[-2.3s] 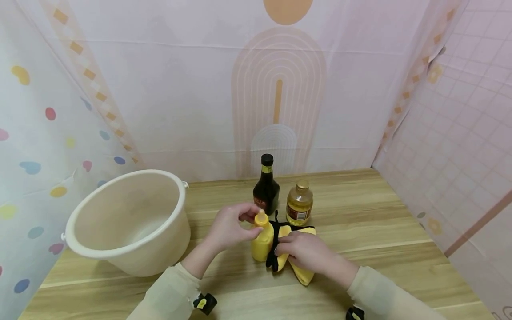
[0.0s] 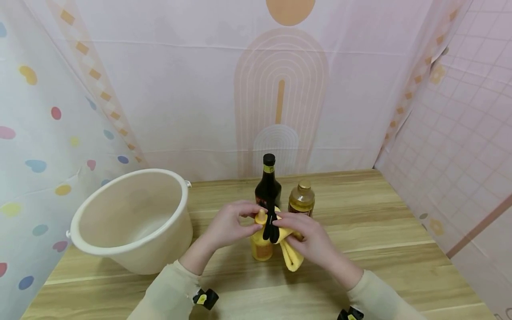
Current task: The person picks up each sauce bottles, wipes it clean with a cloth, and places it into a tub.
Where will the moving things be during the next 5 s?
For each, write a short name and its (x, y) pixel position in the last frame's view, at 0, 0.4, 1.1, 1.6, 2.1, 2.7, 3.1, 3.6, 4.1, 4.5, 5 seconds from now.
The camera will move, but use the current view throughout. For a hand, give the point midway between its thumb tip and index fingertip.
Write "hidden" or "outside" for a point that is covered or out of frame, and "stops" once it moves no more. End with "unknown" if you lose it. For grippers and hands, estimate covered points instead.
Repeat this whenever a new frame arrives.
yellow cloth with black trim: (286, 238) (283, 242) (287, 249) (291, 250) (282, 239) (283, 243) (286, 248) (289, 252) (293, 252) (299, 249) (309, 247)
right hand: (267, 229) (268, 234) (271, 245) (272, 246) (267, 228) (268, 238) (271, 243) (270, 251) (272, 253) (281, 243) (291, 240)

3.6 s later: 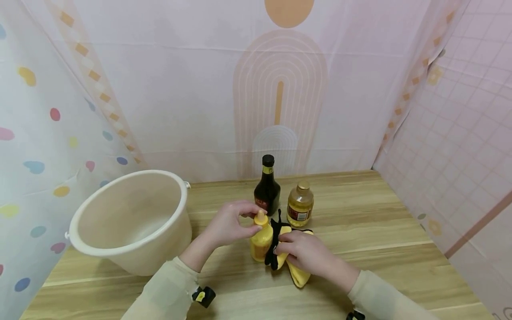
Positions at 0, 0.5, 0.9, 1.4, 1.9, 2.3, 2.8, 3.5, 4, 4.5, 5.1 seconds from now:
yellow mustard squeeze bottle: (261, 242) (261, 241) (262, 240) (262, 241) (259, 240) (250, 229) (220, 205) (137, 172) (122, 191) (125, 214) (125, 229)
yellow cloth with black trim: (288, 252) (292, 252) (298, 250) (308, 247) (312, 245) (314, 242) (320, 241) (339, 239) (341, 239) (341, 239) (345, 235)
left hand: (252, 221) (252, 221) (253, 223) (253, 224) (250, 222) (238, 209) (203, 182) (111, 142) (108, 169) (110, 195) (111, 212)
right hand: (269, 251) (271, 254) (280, 244) (290, 241) (294, 238) (296, 235) (303, 234) (322, 230) (323, 230) (324, 230) (328, 227)

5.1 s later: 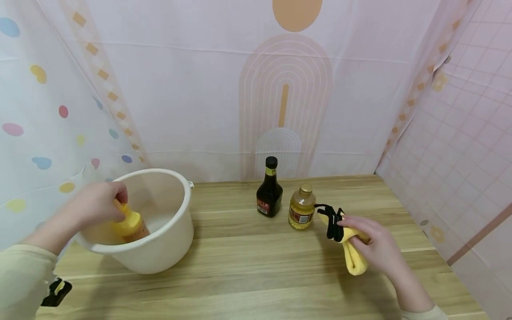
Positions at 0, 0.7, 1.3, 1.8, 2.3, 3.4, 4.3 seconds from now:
yellow cloth with black trim: (347, 238) (349, 235) (350, 234) (350, 232) (349, 228) (340, 224) (340, 225)
left hand: (115, 209) (114, 210) (123, 201) (148, 194) (186, 199) (249, 170) (264, 164)
right hand: (330, 230) (333, 226) (333, 226) (335, 224) (336, 221) (329, 215) (329, 216)

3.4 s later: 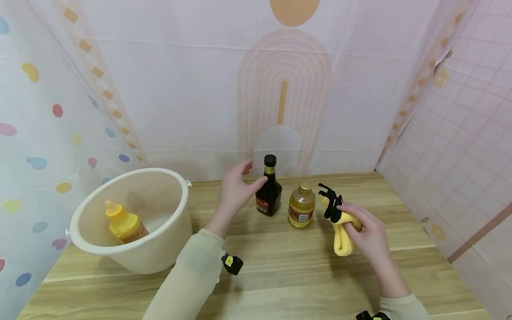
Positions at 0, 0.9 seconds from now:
left hand: (248, 169) (263, 162)

